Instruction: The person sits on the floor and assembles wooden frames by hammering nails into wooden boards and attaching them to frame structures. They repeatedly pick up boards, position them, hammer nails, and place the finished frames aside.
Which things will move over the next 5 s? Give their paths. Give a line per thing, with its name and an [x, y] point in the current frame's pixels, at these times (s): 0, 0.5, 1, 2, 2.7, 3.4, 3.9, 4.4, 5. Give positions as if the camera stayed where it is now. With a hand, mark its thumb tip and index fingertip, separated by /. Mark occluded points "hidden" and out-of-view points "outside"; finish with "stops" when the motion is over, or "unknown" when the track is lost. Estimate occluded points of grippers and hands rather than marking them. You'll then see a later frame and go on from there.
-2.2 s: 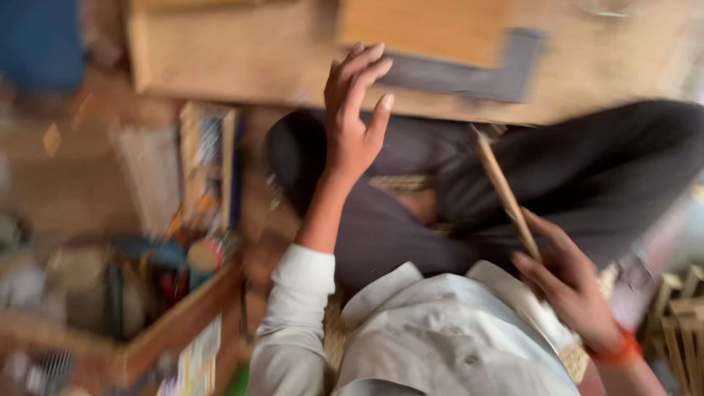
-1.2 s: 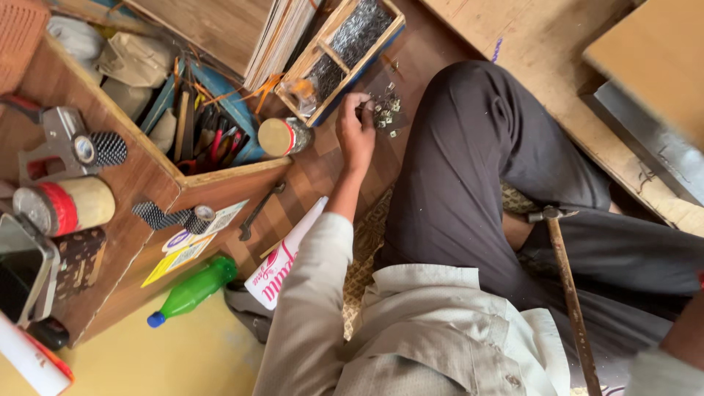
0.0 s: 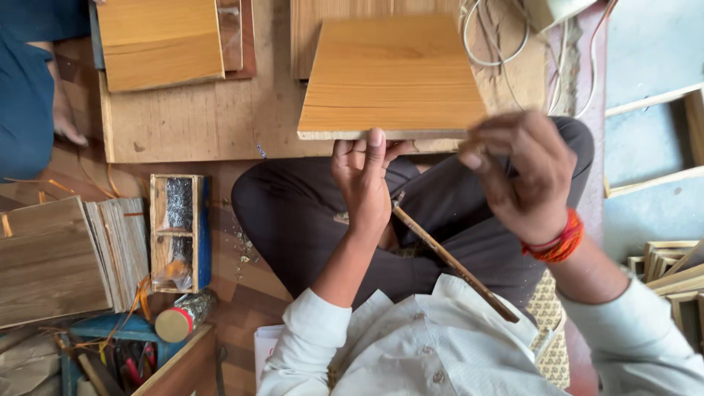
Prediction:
wooden-handled hammer: [449, 260] [449, 260] [449, 260] [449, 260] [466, 325] [491, 255] [467, 238] [492, 241] [473, 234]
orange wood-grain board with frame: [391, 77] [373, 9] [375, 7] [373, 90] [385, 134] [359, 142] [350, 139] [347, 133] [352, 127]
left hand: [375, 133]/[372, 123] outside outside [190, 243]/[188, 237] [313, 216]/[309, 204] [411, 185]/[407, 186] [406, 178]/[401, 178] [394, 176]/[400, 154] [403, 166]/[397, 131]
right hand: [457, 152]/[471, 147] outside unknown

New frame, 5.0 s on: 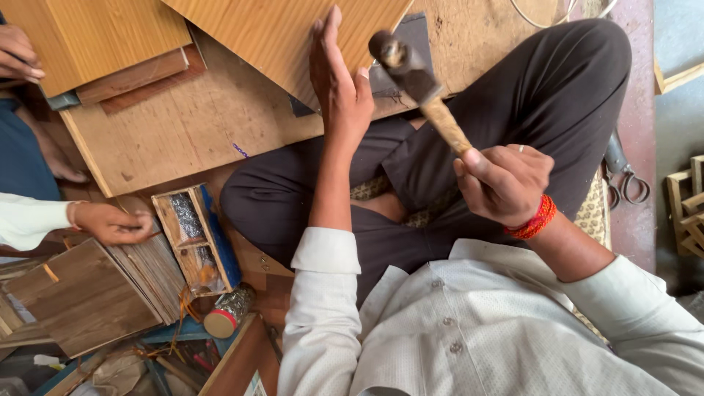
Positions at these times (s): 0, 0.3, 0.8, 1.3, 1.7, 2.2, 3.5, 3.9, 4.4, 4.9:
wooden-handled hammer: [440, 117] [446, 137] [479, 185] [479, 185] [479, 185] [479, 185] [440, 94] [448, 88] [479, 68] [454, 53]
orange wood-grain board with frame: [288, 33] [292, 18] outside outside outside outside outside outside [289, 5] [290, 20]
left hand: [363, 65]/[334, 18] [361, 65]/[360, 34] [289, 96]/[286, 85] [342, 102]/[305, 93] [233, 94]/[211, 64] [207, 203]/[203, 197] [365, 14]/[360, 18] [363, 17]/[355, 19] [377, 23]/[367, 19] [389, 19]/[374, 18]
right hand: [456, 150]/[448, 125] [473, 199]/[467, 150] [464, 52]/[461, 15] outside [402, 39]/[395, 8] [426, 58]/[415, 3] [435, 153]/[450, 104] [442, 152]/[460, 101] [479, 127]/[490, 73] [481, 112]/[471, 66]

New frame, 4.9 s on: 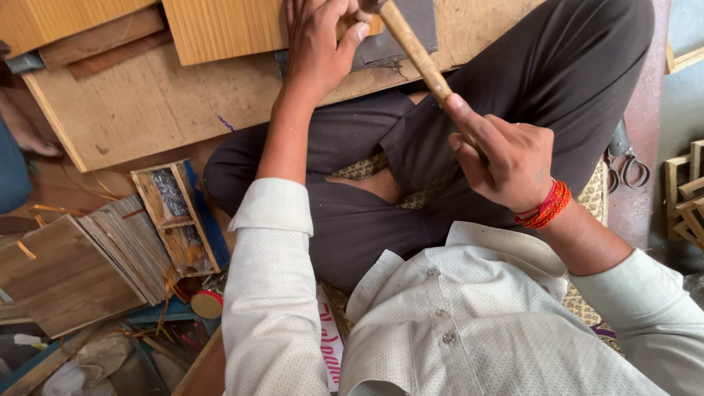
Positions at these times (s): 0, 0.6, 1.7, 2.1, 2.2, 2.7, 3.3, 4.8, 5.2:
wooden-handled hammer: [431, 75] [451, 59] [441, 63] [442, 56] [433, 55] [432, 64] [441, 61] [417, 52] [411, 55]
orange wood-grain board with frame: [259, 22] [266, 11] outside outside outside outside outside outside outside
left hand: [368, 23]/[352, 21] [367, 18]/[357, 7] [315, 11]/outside [248, 46]/[226, 28] [240, 70]/[222, 52] [191, 199]/[186, 190] [208, 108]/[201, 104] [325, 16]/outside [325, 15]/outside
right hand: [459, 135]/[449, 91] [475, 127]/[471, 80] [473, 125]/[453, 73] [456, 115]/[452, 64] [452, 115]/[445, 64] [451, 128]/[453, 66] [467, 129]/[470, 74] [465, 126]/[459, 88] [458, 129]/[448, 90]

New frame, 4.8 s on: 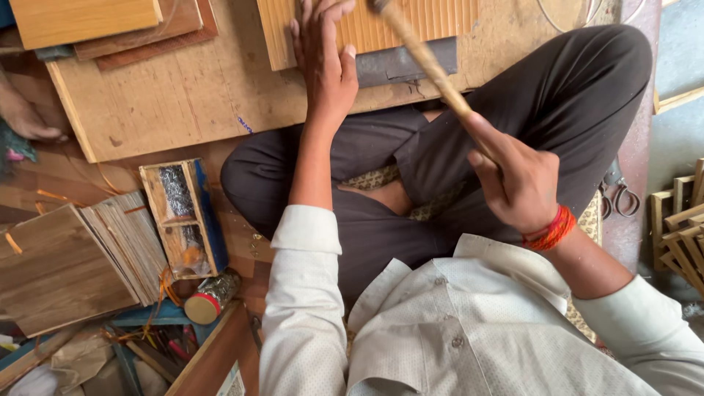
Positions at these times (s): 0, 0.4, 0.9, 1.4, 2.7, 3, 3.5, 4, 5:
wooden-handled hammer: [442, 84] [437, 85] [482, 188] [458, 219] [458, 219] [458, 219] [458, 219] [461, 220] [448, 128]
orange wood-grain board with frame: [368, 24] [364, 21] [361, 9] [395, 10] [351, 37] [352, 34] outside [355, 20] [355, 20]
left hand: [350, 43]/[344, 9] [350, 42]/[344, 2] [307, 50]/[261, 37] [258, 34]/[235, 8] [327, 56]/[281, 22] [333, 50]/[274, 1] [169, 173]/[166, 171] [190, 200]/[187, 195] [243, 98]/[237, 91]
right hand: [477, 153]/[477, 119] [471, 156]/[467, 119] [524, 232]/[504, 195] [506, 33]/outside [457, 91]/[476, 44] [462, 92]/[465, 60] [346, 56]/[324, 37] [440, 198]/[432, 162] [473, 193]/[481, 138]

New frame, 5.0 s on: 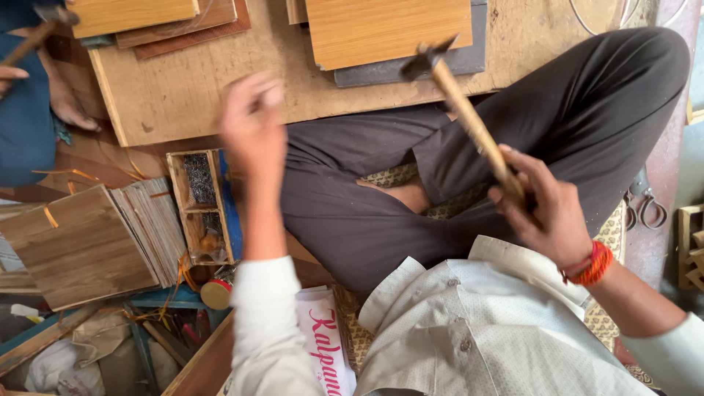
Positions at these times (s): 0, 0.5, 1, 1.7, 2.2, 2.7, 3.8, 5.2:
wooden-handled hammer: [479, 134] [464, 98] [465, 89] [445, 98] [448, 90] [464, 93] [499, 229] [499, 229]
orange wood-grain board with frame: [389, 26] [390, 27] [391, 25] [391, 22] [395, 29] [396, 26] outside outside
left hand: [274, 95]/[270, 89] [394, 47]/[383, 48] [395, 47]/[385, 50] [374, 57]/[376, 20] [380, 54]/[371, 5] [382, 54]/[366, 2] outside [433, 99]/[432, 70]
right hand: [498, 201]/[511, 146] [494, 157]/[491, 119] [488, 163]/[494, 122] [488, 160]/[478, 128] [500, 150]/[486, 117] [504, 156]/[485, 119] [532, 226]/[536, 193] outside

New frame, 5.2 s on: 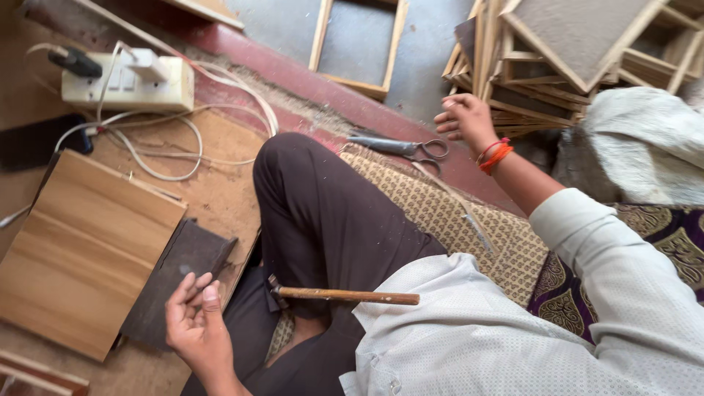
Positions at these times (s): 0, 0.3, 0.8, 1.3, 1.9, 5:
open rectangular wooden frame: [359, 38] [359, 38] [358, 25] [238, 2] [222, 205] [130, 251]
left hand: [211, 287]/[191, 275] [194, 349]/[178, 342] [194, 384]/[184, 383] [158, 306]/[136, 290] outside/[95, 389] outside
right hand: [449, 99]/[445, 97] [381, 98]/[380, 78] [385, 63]/[383, 62] outside [294, 107]/[288, 131] [187, 265]/[173, 264]

